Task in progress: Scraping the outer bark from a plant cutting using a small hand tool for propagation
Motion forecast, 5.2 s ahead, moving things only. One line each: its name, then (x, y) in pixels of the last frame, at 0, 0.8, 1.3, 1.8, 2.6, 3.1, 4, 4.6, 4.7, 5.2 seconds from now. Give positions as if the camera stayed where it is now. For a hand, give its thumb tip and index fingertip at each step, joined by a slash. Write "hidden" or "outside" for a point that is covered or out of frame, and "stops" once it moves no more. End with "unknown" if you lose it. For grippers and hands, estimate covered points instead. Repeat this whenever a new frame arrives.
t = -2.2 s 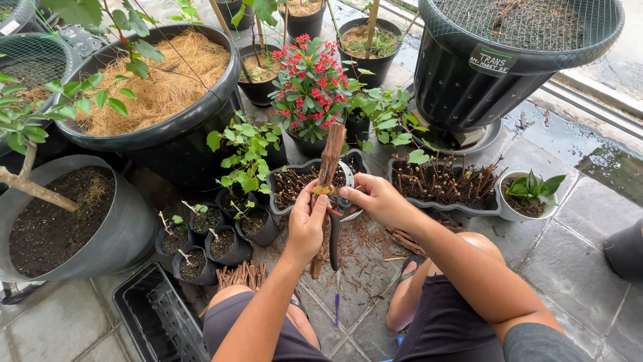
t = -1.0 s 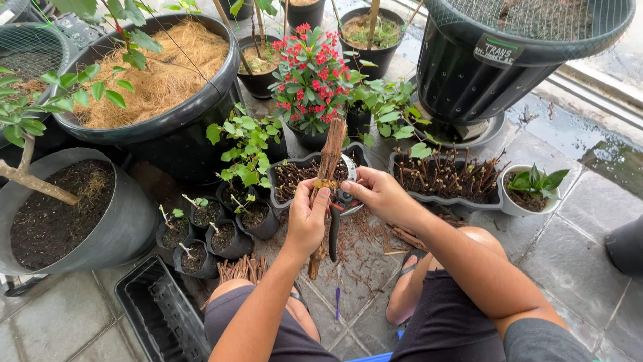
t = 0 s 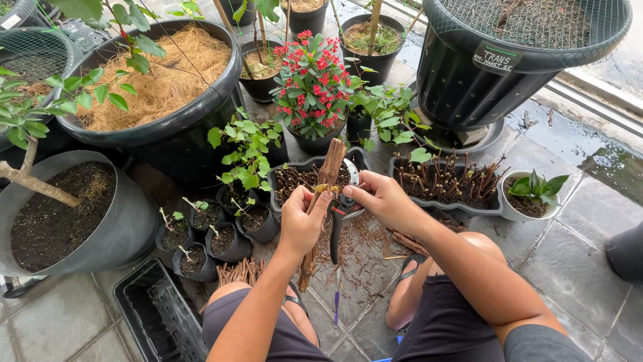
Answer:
thick brown woody cutting: (320, 215) (323, 217) (322, 221) (321, 223) stops
left hand: (329, 194)/(321, 206) (325, 192)/(337, 193) (326, 191)/(336, 210) (330, 193)/(333, 210) (325, 195)/(331, 203) (318, 193)/(336, 212) (326, 199)/(332, 184) (331, 199)/(328, 186) (330, 198)/(330, 193) (326, 198)/(332, 184)

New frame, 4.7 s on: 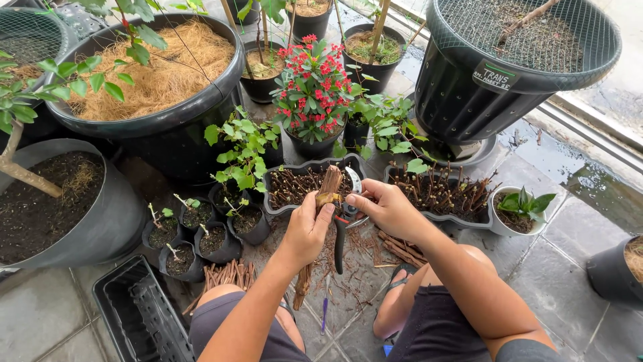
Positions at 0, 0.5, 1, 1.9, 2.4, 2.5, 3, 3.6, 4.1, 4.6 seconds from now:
thick brown woody cutting: (314, 236) (318, 233) (318, 232) (318, 237) (317, 251) (315, 250) (318, 247) (312, 242) (309, 240) (313, 246)
pruning shears with yellow blade: (342, 217) (341, 220) (341, 218) (349, 220) (361, 214) (360, 211) (347, 215) (345, 214) (345, 213) (358, 189)
left hand: (329, 204)/(329, 198) (327, 204)/(332, 189) (325, 204)/(334, 199) (327, 202)/(338, 199) (319, 199)/(329, 187) (317, 200)/(324, 187) (325, 204)/(331, 196) (325, 200)/(332, 201) (325, 197)/(332, 215) (320, 201)/(330, 211)
right hand: (350, 199)/(352, 201) (347, 200)/(348, 204) (353, 198)/(354, 202) (352, 192)/(351, 203) (355, 186)/(347, 201) (361, 181)/(356, 193) (352, 192)/(356, 200) (354, 193)/(357, 199) (355, 193)/(358, 197) (372, 167)/(371, 178)

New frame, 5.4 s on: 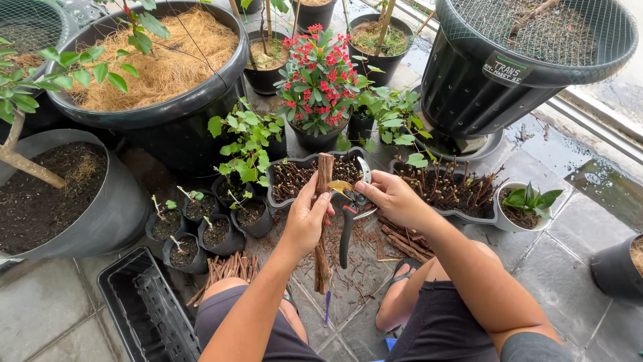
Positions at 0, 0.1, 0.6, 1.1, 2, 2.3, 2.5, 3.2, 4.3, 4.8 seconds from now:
pruning shears with yellow blade: (351, 207) (351, 207) (349, 216) (344, 209) (344, 212) (345, 208) (346, 207) (351, 204) (353, 223) (350, 216)
left hand: (325, 196)/(324, 173) (327, 193)/(323, 169) (331, 196)/(327, 174) (330, 191)/(326, 178) (326, 193)/(341, 203) (330, 190)/(338, 210) (331, 188)/(336, 209) (327, 192)/(332, 176) (338, 207)/(332, 178) (338, 199)/(332, 182)
right hand: (354, 181)/(358, 192) (357, 182)/(360, 192) (351, 191)/(355, 205) (347, 187)/(355, 199) (350, 189)/(353, 197) (352, 188)/(357, 198) (353, 186)/(359, 197) (358, 179)/(358, 192) (351, 197)/(358, 211) (355, 192)/(361, 199)

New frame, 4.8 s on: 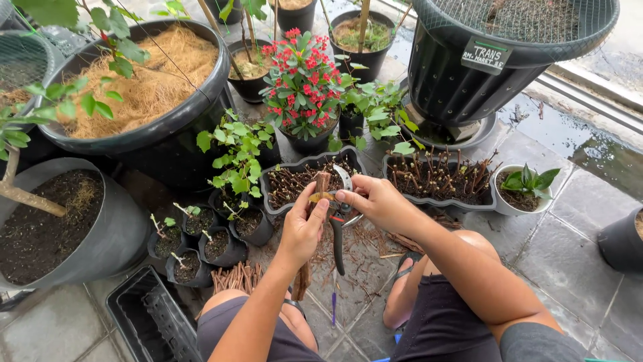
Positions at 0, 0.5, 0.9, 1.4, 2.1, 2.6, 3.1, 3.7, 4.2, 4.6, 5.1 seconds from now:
thick brown woody cutting: (310, 235) (310, 234) (307, 235) (308, 229) (308, 230) (302, 230) (300, 228) (305, 236) (300, 231) stops
left hand: (324, 202)/(319, 185) (314, 199)/(321, 184) (314, 195)/(326, 205) (308, 203)/(320, 188) (313, 198)/(321, 193) (313, 194)/(321, 209) (313, 194)/(316, 220) (311, 206)/(311, 186) (313, 192)/(320, 215) (312, 185)/(313, 216) (309, 191)/(319, 222)

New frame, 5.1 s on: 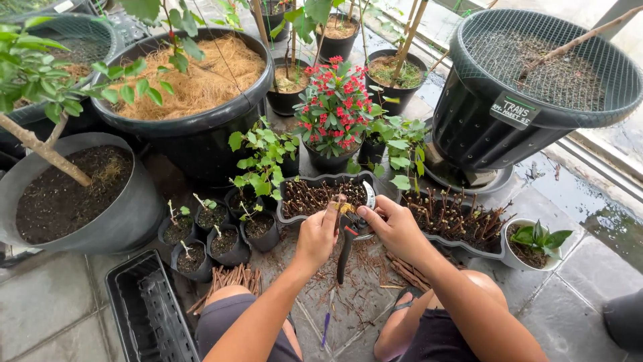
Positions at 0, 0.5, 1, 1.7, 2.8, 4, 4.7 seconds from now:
thick brown woody cutting: (321, 239) (323, 250) (311, 235) (312, 209) (332, 221) (336, 227) (335, 219)
pruning shears with yellow blade: (352, 227) (370, 199) (379, 199) (355, 230) (351, 219) (356, 210) (351, 229)
left hand: (335, 204)/(338, 236) (341, 211)/(339, 211) (302, 190)/(318, 190) (296, 166)/(309, 163) (338, 199)/(337, 186) (340, 213)/(351, 194) (332, 222)/(341, 180)
right hand: (363, 210)/(370, 219) (385, 182)/(382, 192) (395, 179)/(393, 192) (362, 204)/(359, 214) (359, 202)/(363, 208) (366, 197)/(368, 204) (358, 212)/(362, 219)

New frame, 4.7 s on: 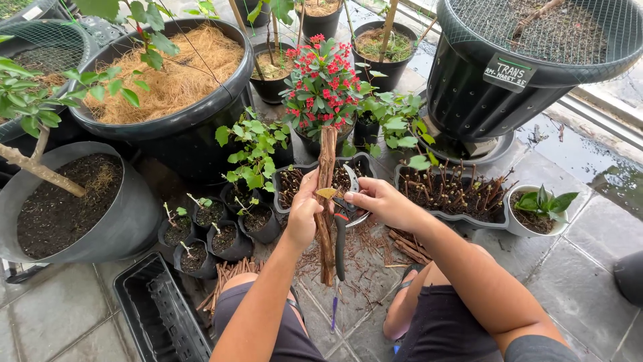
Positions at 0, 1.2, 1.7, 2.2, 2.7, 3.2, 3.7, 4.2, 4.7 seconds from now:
left hand: (321, 209)/(326, 164) (327, 197)/(334, 171) (326, 191)/(332, 167) (328, 188)/(332, 168) (327, 194)/(331, 165) (330, 194)/(333, 167) (332, 190)/(337, 169) (332, 190)/(340, 174) (331, 189)/(338, 178)
right hand: (348, 196)/(353, 202) (351, 192)/(357, 198) (349, 194)/(351, 199) (353, 189)/(355, 193) (349, 194)/(354, 199) (354, 192)/(359, 197) (356, 188)/(360, 193) stops

